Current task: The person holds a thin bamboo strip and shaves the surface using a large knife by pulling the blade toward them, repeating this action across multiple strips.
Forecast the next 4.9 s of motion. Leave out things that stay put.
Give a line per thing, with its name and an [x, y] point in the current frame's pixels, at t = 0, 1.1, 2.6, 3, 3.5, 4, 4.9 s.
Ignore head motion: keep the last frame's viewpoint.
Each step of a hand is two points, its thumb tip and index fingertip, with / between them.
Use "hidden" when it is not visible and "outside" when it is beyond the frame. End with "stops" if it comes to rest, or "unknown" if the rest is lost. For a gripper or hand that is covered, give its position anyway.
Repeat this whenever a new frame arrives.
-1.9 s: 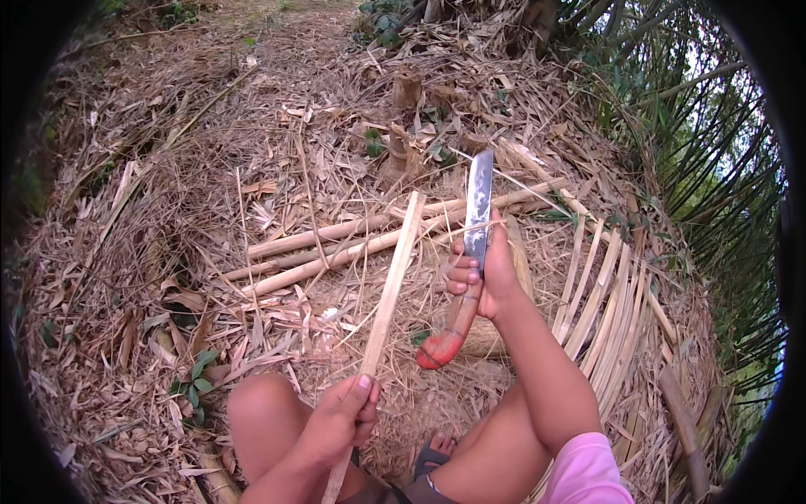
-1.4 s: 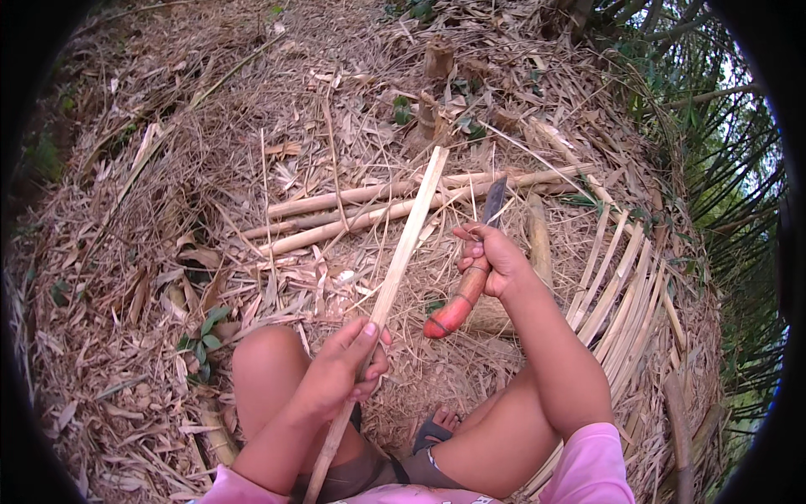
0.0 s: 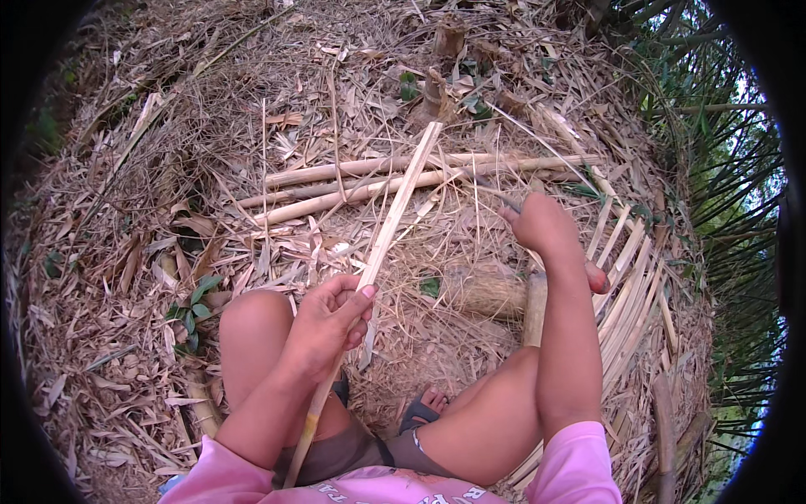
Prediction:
large knife with red handle: [519, 209] [388, 234] [477, 154] [363, 297] [453, 180] [356, 274] [425, 171]
thin bamboo strip: [365, 290] [365, 280] [370, 283] [371, 268] [378, 278] [371, 254] [381, 289]
left hand: [374, 291]/[373, 292] [361, 288]/[368, 292] [356, 316]/[369, 315] [348, 310]/[362, 321] [357, 310]/[372, 327] [345, 309]/[357, 325] [356, 322]/[367, 338]
right hand: [510, 220]/[528, 221] [385, 252]/[426, 258] [469, 175]/[487, 202] [368, 318]/[422, 279] [453, 208]/[485, 220] [384, 252]/[440, 235] [415, 202]/[456, 206]

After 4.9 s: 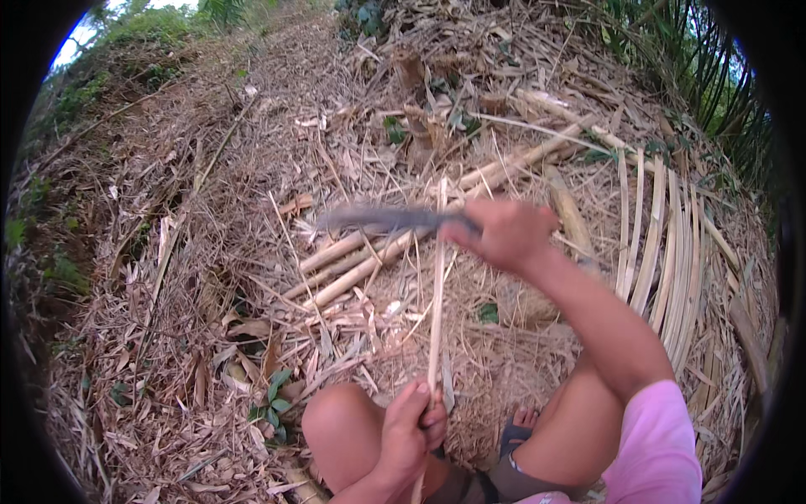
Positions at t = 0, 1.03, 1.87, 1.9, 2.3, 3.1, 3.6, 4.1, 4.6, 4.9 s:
large knife with red handle: [435, 223] [527, 179] [512, 167] [505, 198] [451, 289] [599, 253] [557, 292] [538, 277] [510, 236] [585, 238]
thin bamboo strip: [435, 346] [482, 311] [476, 296] [472, 295] [457, 269] [546, 330] [537, 323] [513, 310] [482, 300] [522, 316]
left hand: [421, 383]/[435, 394] [459, 374]/[464, 393] [446, 366]/[457, 390] [444, 365]/[455, 388] [439, 359]/[452, 381] [498, 402]/[493, 430] [491, 405]/[489, 431] [481, 398]/[475, 427] [455, 368]/[469, 385] [472, 384]/[493, 402]
right hand: [436, 258]/[477, 242] [497, 178]/[505, 200] [509, 181]/[513, 213] [500, 196]/[509, 223] [456, 311]/[500, 274] [579, 280]/[600, 291] [568, 294]/[588, 284] [544, 277]/[569, 276] [485, 253]/[497, 278] [554, 222]/[555, 247]

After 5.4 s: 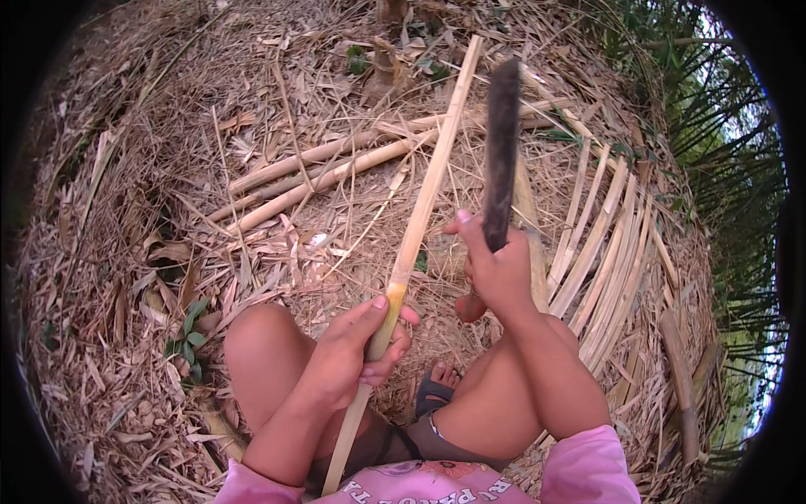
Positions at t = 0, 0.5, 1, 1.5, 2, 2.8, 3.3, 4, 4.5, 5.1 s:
large knife with red handle: [496, 208] [447, 270] [375, 323] [378, 316] [375, 301] [366, 301] [496, 281] [498, 295] [483, 275] hidden
thin bamboo strip: [401, 271] [394, 263] [395, 260] [395, 260] [384, 259] [380, 251] [466, 136] [547, 99] [516, 112] hidden
left hand: [380, 298]/[410, 321] [375, 295]/[404, 314] [375, 308]/[388, 330] [379, 338]/[395, 349] [371, 317]/[386, 348] [367, 314]/[379, 347] [410, 297]/[410, 319] [504, 275]/[495, 292] [492, 268]/[483, 282] [521, 282]/[511, 294]
right hand: [458, 216]/[452, 242] [407, 280]/[434, 281] [378, 344]/[431, 303] [383, 334]/[438, 294] [383, 326]/[441, 295] [377, 326]/[425, 299] [380, 299]/[428, 282] [384, 285]/[415, 281] [367, 280]/[400, 268] [417, 269]/[437, 267]

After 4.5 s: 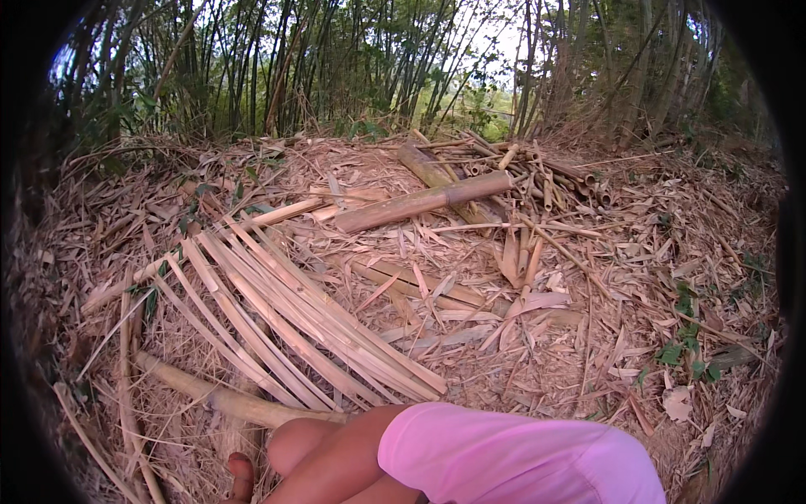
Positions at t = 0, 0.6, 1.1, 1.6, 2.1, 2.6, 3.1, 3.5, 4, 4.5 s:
large knife with red handle: [239, 479] hidden hidden [253, 493] outside outside outside [176, 479] outside outside
thin bamboo strip: [98, 454] hidden hidden [104, 476] outside outside outside outside outside outside
left hand: outside [224, 493]/[241, 489] [216, 500]/[233, 495] outside outside outside outside outside outside outside
right hand: outside outside outside outside outside outside outside [186, 496]/[215, 482] outside outside

